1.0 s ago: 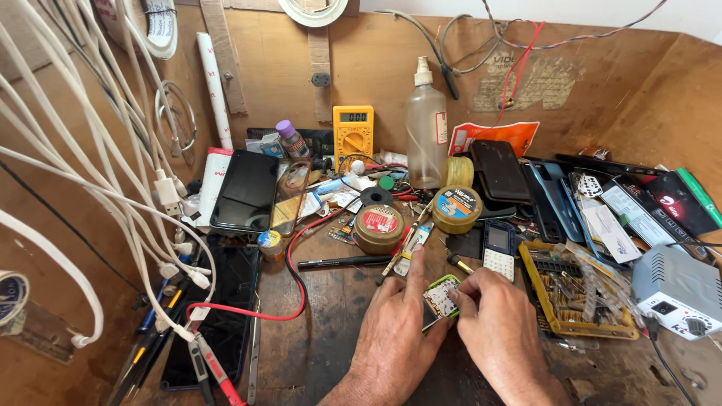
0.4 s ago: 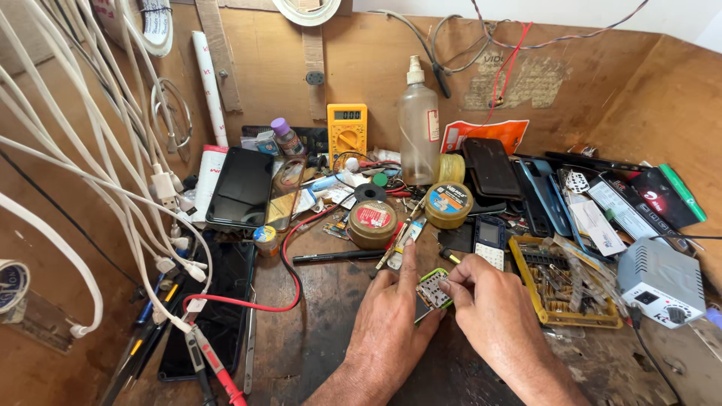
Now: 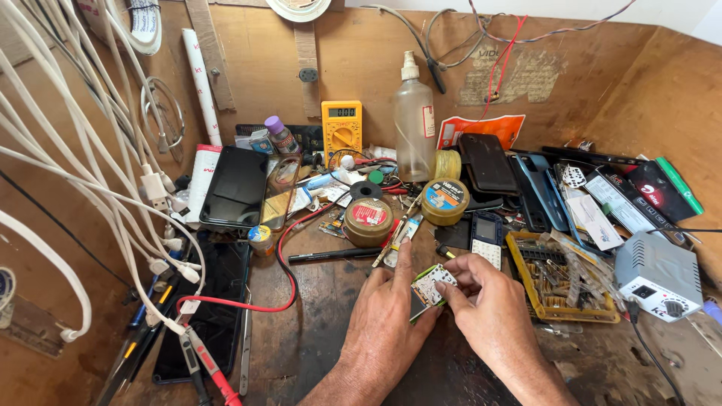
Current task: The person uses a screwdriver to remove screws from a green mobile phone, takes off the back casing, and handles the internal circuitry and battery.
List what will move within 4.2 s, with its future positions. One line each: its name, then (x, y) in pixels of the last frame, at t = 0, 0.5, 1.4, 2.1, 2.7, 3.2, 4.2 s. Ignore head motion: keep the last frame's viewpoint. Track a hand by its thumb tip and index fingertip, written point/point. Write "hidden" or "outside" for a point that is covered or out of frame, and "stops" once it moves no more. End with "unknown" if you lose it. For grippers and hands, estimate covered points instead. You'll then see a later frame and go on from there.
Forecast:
green mobile phone: (422, 293) (421, 293) (422, 293) (435, 294) (429, 268) (413, 275) (415, 280)
thin yellow-gold screwdriver: (452, 256) (452, 256) (452, 256) (452, 256) (459, 263) (463, 269) (489, 264)
left hand: (430, 317)/(398, 238) (431, 318)/(397, 237) (431, 316)/(405, 243) (442, 316)/(424, 232) (418, 277)/(415, 255) (412, 280)/(401, 248) (414, 286)/(399, 253)
right hand: (439, 284)/(449, 272) (442, 283)/(447, 273) (461, 262)/(454, 266) (464, 273)/(451, 272) (464, 286)/(455, 272) (466, 278)/(471, 265) (475, 266)/(471, 256)

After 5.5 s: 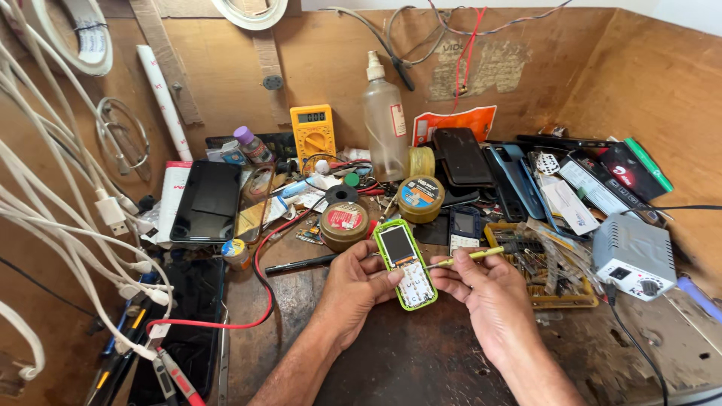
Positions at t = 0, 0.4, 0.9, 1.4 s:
left hand: (400, 271)/(395, 242) (398, 270)/(394, 241) (399, 270)/(397, 244) (389, 256)/(393, 239)

